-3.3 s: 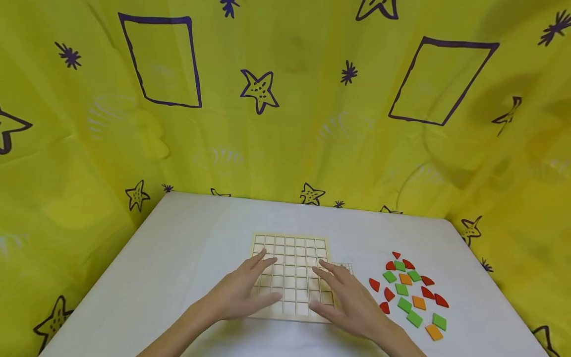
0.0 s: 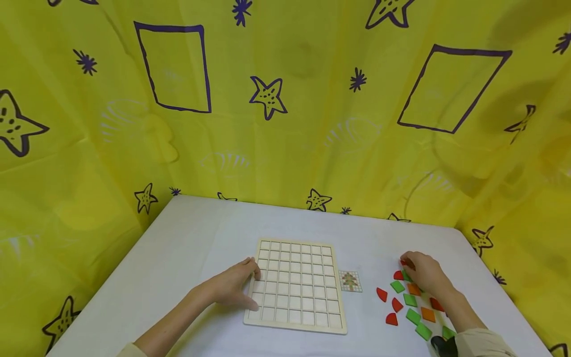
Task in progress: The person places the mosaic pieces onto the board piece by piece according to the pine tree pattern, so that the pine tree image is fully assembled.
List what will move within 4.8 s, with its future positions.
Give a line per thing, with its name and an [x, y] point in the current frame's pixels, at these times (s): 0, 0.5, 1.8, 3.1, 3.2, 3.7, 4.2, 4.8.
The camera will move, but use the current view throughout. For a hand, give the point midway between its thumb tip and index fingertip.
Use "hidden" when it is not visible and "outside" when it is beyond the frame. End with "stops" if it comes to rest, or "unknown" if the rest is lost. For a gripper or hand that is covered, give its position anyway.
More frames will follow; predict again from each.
small red triangle tile: [405, 262] [393, 263] [321, 257] [295, 249] stops
right hand: [407, 267] [395, 268] [323, 261] [297, 252] [297, 251] [299, 251] [312, 260] [337, 266]

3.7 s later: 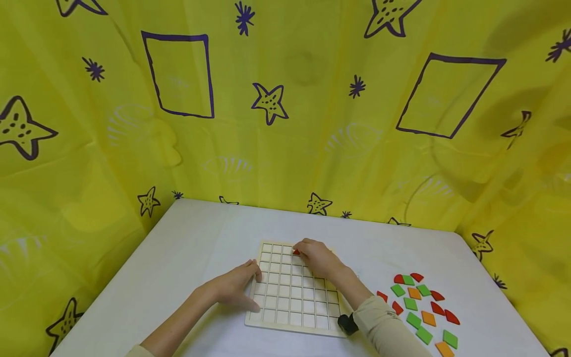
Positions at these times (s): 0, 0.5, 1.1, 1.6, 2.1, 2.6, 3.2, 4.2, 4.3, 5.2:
green square tile: [409, 280] [409, 280] [409, 280] [409, 280] [409, 280] [409, 280] [408, 278] [395, 272] [391, 271] [348, 266]
left hand: [263, 297] [263, 297] [260, 293] [265, 292] [264, 293] [262, 292] [263, 292] [261, 283] stops
right hand: [300, 254] [312, 263] [337, 269] [358, 272] [382, 278] [403, 286] [409, 280] [396, 276] [391, 275] [349, 270]

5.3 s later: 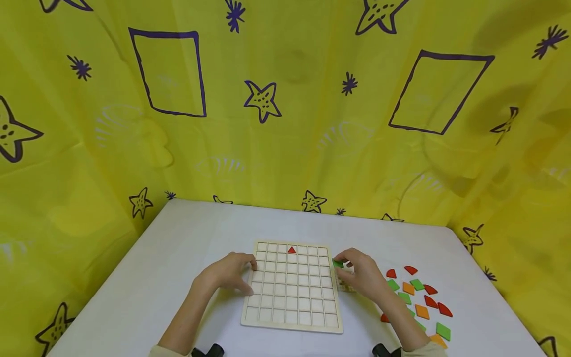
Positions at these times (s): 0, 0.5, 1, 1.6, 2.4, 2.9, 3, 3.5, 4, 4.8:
green square tile: [338, 263] [313, 263] [300, 262] [293, 258] stops
right hand: [339, 267] [314, 267] [300, 265] [294, 260] [298, 257] [319, 262] [324, 263] [345, 265] [365, 272] [396, 276]

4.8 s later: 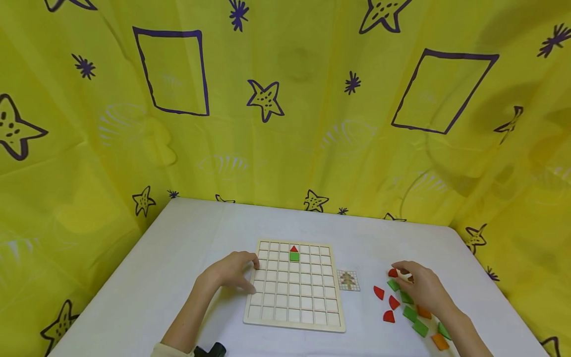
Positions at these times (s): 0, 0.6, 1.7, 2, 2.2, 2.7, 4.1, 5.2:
red quarter-circle tile: [414, 269] [413, 269] [407, 267] [397, 265] [389, 262] [365, 259] [309, 259] [305, 257]
right hand: [398, 276] [414, 273] [405, 272] [396, 270] [387, 268] [364, 263] [310, 264] [312, 262]

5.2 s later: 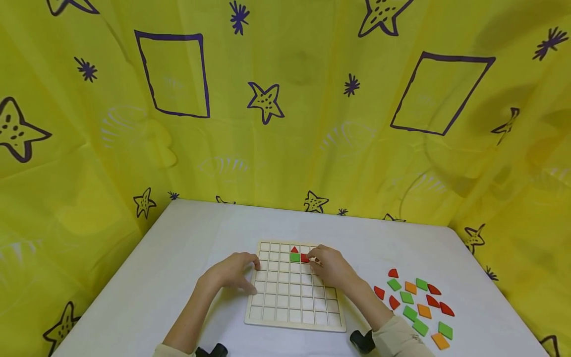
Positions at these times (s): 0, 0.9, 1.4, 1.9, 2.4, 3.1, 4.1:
red quarter-circle tile: [380, 293] [380, 293] [380, 293] [380, 293] [379, 292] [374, 290] [356, 282]
right hand: [313, 263] [344, 275] [360, 279] [372, 292] [378, 297] [372, 296] [359, 287]

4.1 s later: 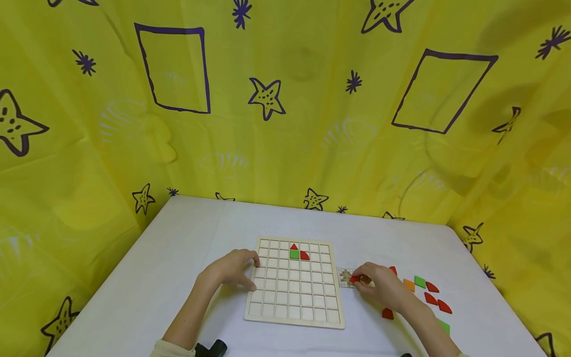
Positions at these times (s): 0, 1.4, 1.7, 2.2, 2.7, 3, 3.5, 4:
red quarter-circle tile: [355, 280] [304, 260] [295, 257] [285, 253] stops
right hand: [358, 284] [307, 265] [298, 262] [289, 256] [287, 258] [290, 257] [303, 260] [315, 267]

